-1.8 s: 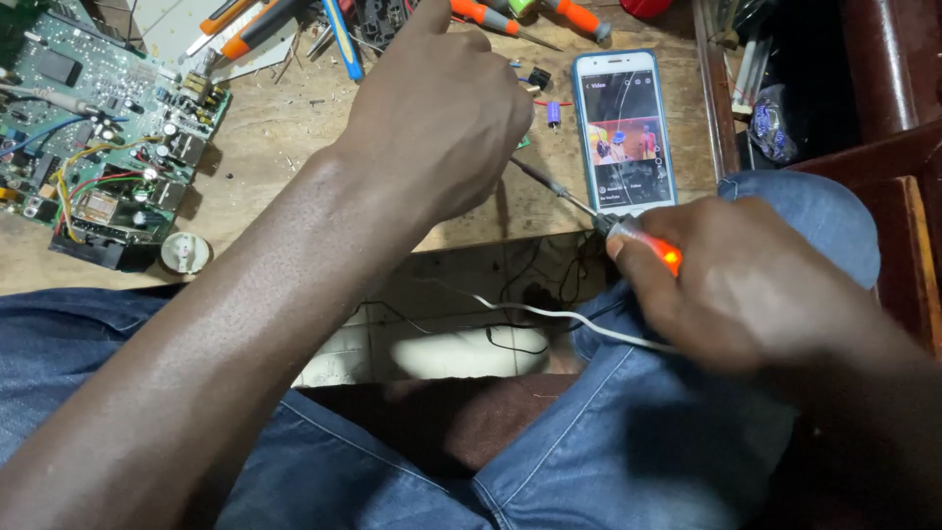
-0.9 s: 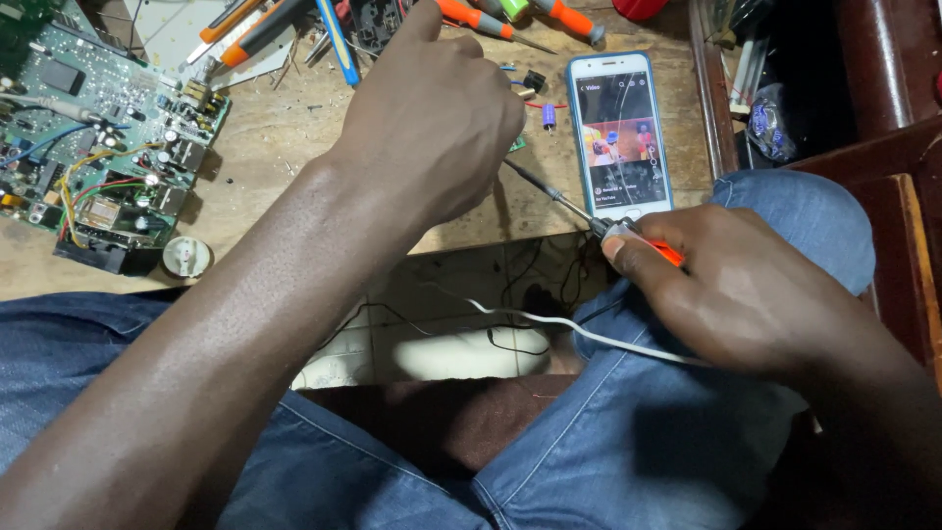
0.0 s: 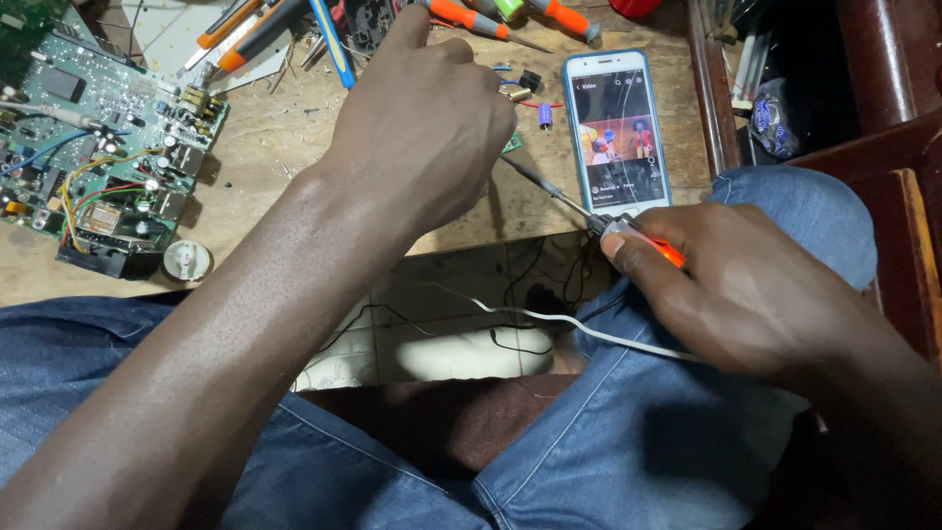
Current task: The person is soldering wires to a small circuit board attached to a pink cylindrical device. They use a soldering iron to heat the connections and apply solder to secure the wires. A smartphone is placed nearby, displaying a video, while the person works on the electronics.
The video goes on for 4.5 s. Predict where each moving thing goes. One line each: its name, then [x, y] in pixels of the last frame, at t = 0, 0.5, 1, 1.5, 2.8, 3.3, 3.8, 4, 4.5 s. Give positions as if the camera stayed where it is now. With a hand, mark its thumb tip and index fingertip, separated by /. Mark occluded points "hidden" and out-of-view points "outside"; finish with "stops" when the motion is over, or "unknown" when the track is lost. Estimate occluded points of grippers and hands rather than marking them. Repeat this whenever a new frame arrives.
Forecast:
soldering iron with orange handle: [609, 228] [606, 226] [604, 228] [592, 245] [587, 248] [594, 241] [604, 233] [637, 224] [751, 292]
left hand: [455, 119]/[446, 153] [456, 120]/[446, 159] [465, 125]/[447, 156] [460, 129]/[452, 153] [464, 124]/[443, 156] [455, 118]/[442, 153] [453, 119]/[447, 156] [456, 124]/[456, 149] [457, 114]/[460, 128]
right hand: [612, 232]/[678, 297] [610, 231]/[672, 300] [604, 242]/[649, 300] [591, 269]/[623, 294] [585, 268]/[623, 325] [588, 248]/[662, 309] [599, 233]/[662, 313] [636, 225]/[625, 289] [768, 304]/[691, 321]

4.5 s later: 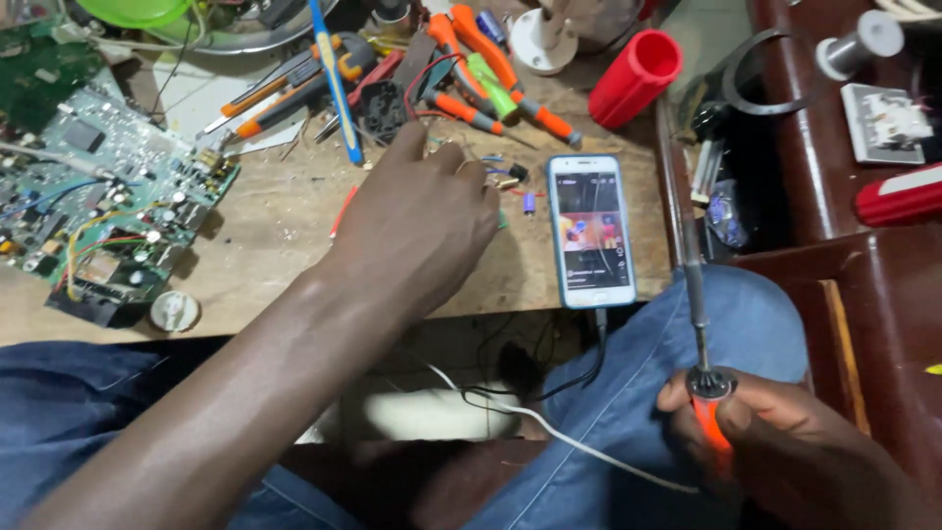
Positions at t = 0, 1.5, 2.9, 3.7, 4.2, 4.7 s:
soldering iron with orange handle: [709, 389] [592, 310] [592, 264] [579, 269] [579, 262] [576, 261]
left hand: [460, 208]/[461, 219] [467, 216]/[455, 236] [441, 229]/[444, 242] [450, 225]/[448, 237] stops
right hand: [724, 403]/[657, 409] [594, 329]/[635, 375] [592, 274]/[646, 311] [581, 272]/[665, 321] [583, 267]/[653, 296] [590, 267]/[669, 292]

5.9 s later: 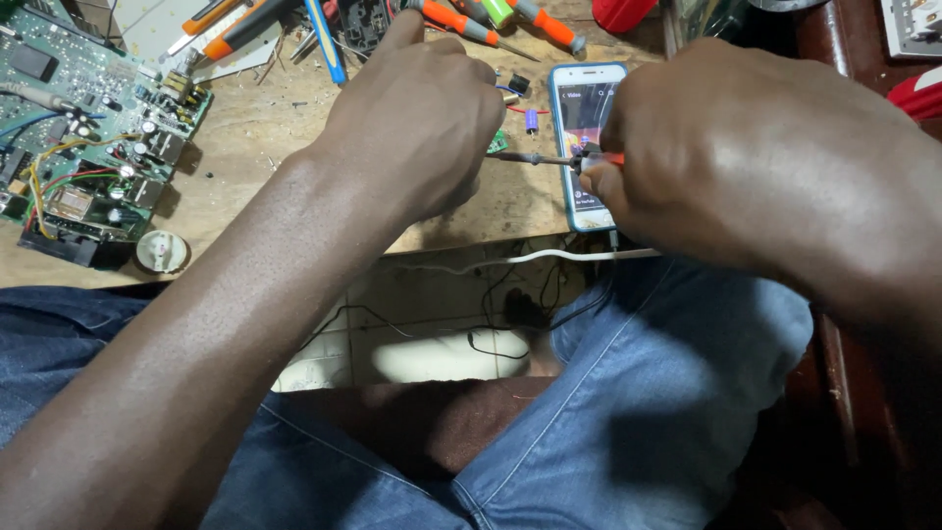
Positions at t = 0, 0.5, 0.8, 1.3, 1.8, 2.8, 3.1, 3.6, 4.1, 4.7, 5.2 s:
soldering iron with orange handle: [586, 160] [591, 205] [582, 236] [573, 251] [575, 251] [579, 245] stops
right hand: [601, 161]/[685, 179] [588, 218]/[672, 277] [580, 253]/[624, 291] [571, 269]/[593, 310] [575, 259]/[627, 318] [579, 248]/[637, 318] [581, 248]/[638, 315] [584, 245]/[656, 304] [583, 247]/[655, 305] [586, 252]/[597, 303] [582, 246]/[647, 303]

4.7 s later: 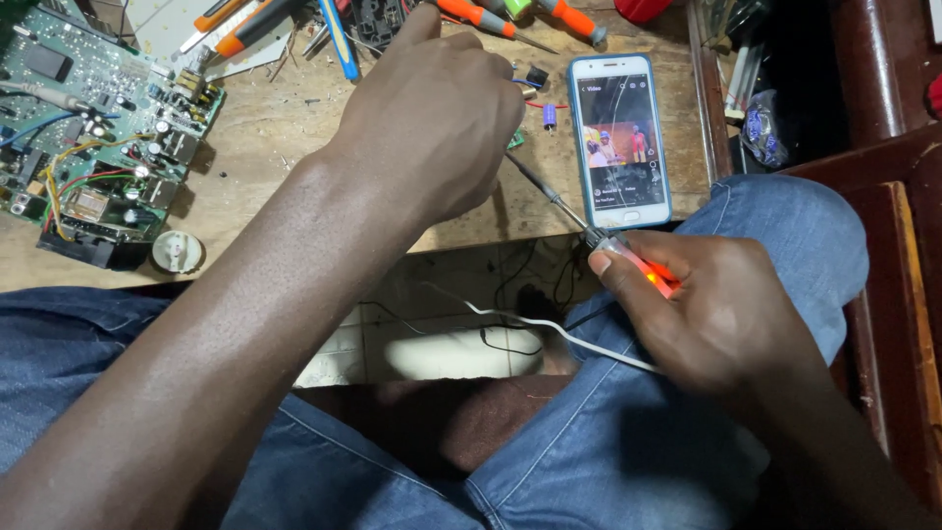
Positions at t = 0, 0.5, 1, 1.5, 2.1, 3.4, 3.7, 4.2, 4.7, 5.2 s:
left hand: [476, 128]/[472, 140] [474, 130]/[470, 141] [471, 131]/[461, 144] [469, 141]/[461, 142] [474, 133]/[463, 146] [474, 134]/[466, 137] [473, 133]/[468, 135] [482, 146]/[463, 137] [477, 136]/[461, 139] [473, 133]/[460, 144]
right hand: [602, 252]/[612, 305] [597, 246]/[666, 306] [604, 253]/[633, 306] [595, 258]/[632, 301] [607, 246]/[662, 310] [603, 250]/[648, 311] [605, 248]/[654, 312] [601, 244]/[653, 316] [600, 250]/[649, 314] [601, 250]/[642, 307]

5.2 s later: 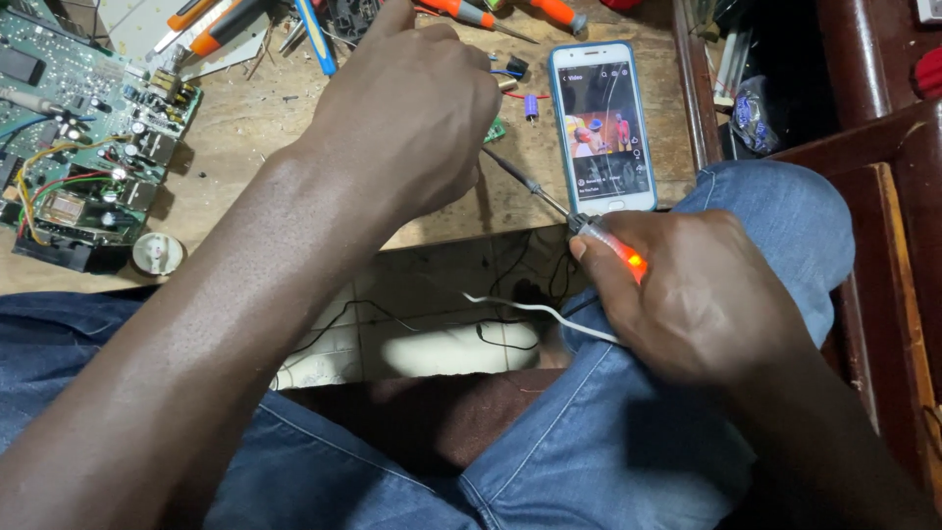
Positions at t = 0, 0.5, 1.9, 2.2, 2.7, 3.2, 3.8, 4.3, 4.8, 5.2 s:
soldering iron with orange handle: [580, 225] [585, 222] [608, 188] [611, 153] [608, 117] [607, 154] [612, 187] [611, 189] [627, 185] [670, 49]
pink cylindrical device: hidden hidden hidden hidden hidden hidden hidden hidden [455, 150] [405, 71]
small green circuit board: [495, 130] [495, 130] [495, 130] [495, 130] [495, 130] [495, 130] [495, 130] [495, 130] [495, 130] [466, 56]
left hand: [454, 125]/[441, 137] [464, 135]/[444, 137] [443, 124]/[434, 143] [455, 143]/[435, 133] [438, 124]/[439, 128] [439, 129]/[437, 142] [435, 123]/[433, 142] [441, 117]/[438, 137] [456, 181]/[443, 101] [440, 108]/[413, 3]
right hand: [584, 240]/[626, 297] [589, 227]/[650, 296] [604, 200]/[642, 253] [609, 163]/[676, 215] [600, 128]/[647, 154] [613, 167]/[651, 209] [607, 192]/[692, 236] [604, 194]/[707, 224] [618, 192]/[713, 237] [675, 56]/[669, 132]

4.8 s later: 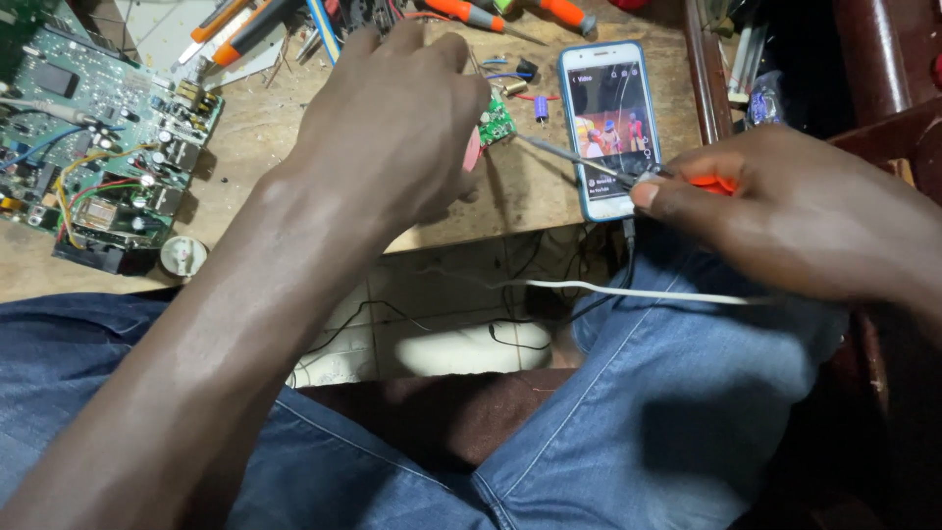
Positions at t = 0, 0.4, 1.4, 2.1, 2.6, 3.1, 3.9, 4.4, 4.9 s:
soldering iron with orange handle: [642, 183] [684, 47] outside outside outside outside outside outside outside
pink cylindrical device: [471, 150] [425, 79] [301, 36] [360, 94] [395, 113] [418, 130] [436, 132] [417, 136] [417, 136]
small green circuit board: [495, 121] [484, 62] outside outside outside [450, 32] [452, 39] [441, 27] [441, 27]
left hand: [472, 181]/[459, 103] [457, 110]/[431, 9] outside [359, 49]/[370, 0] [428, 120]/[370, 38] [431, 146]/[382, 45] [427, 110]/[405, 50] [274, 99]/[291, 88] [308, 170]/[314, 174]
right hand: [633, 189]/[729, 233] [690, 54]/[685, 129] outside outside [470, 14]/outside [470, 31]/outside [463, 34]/[431, 12] outside outside

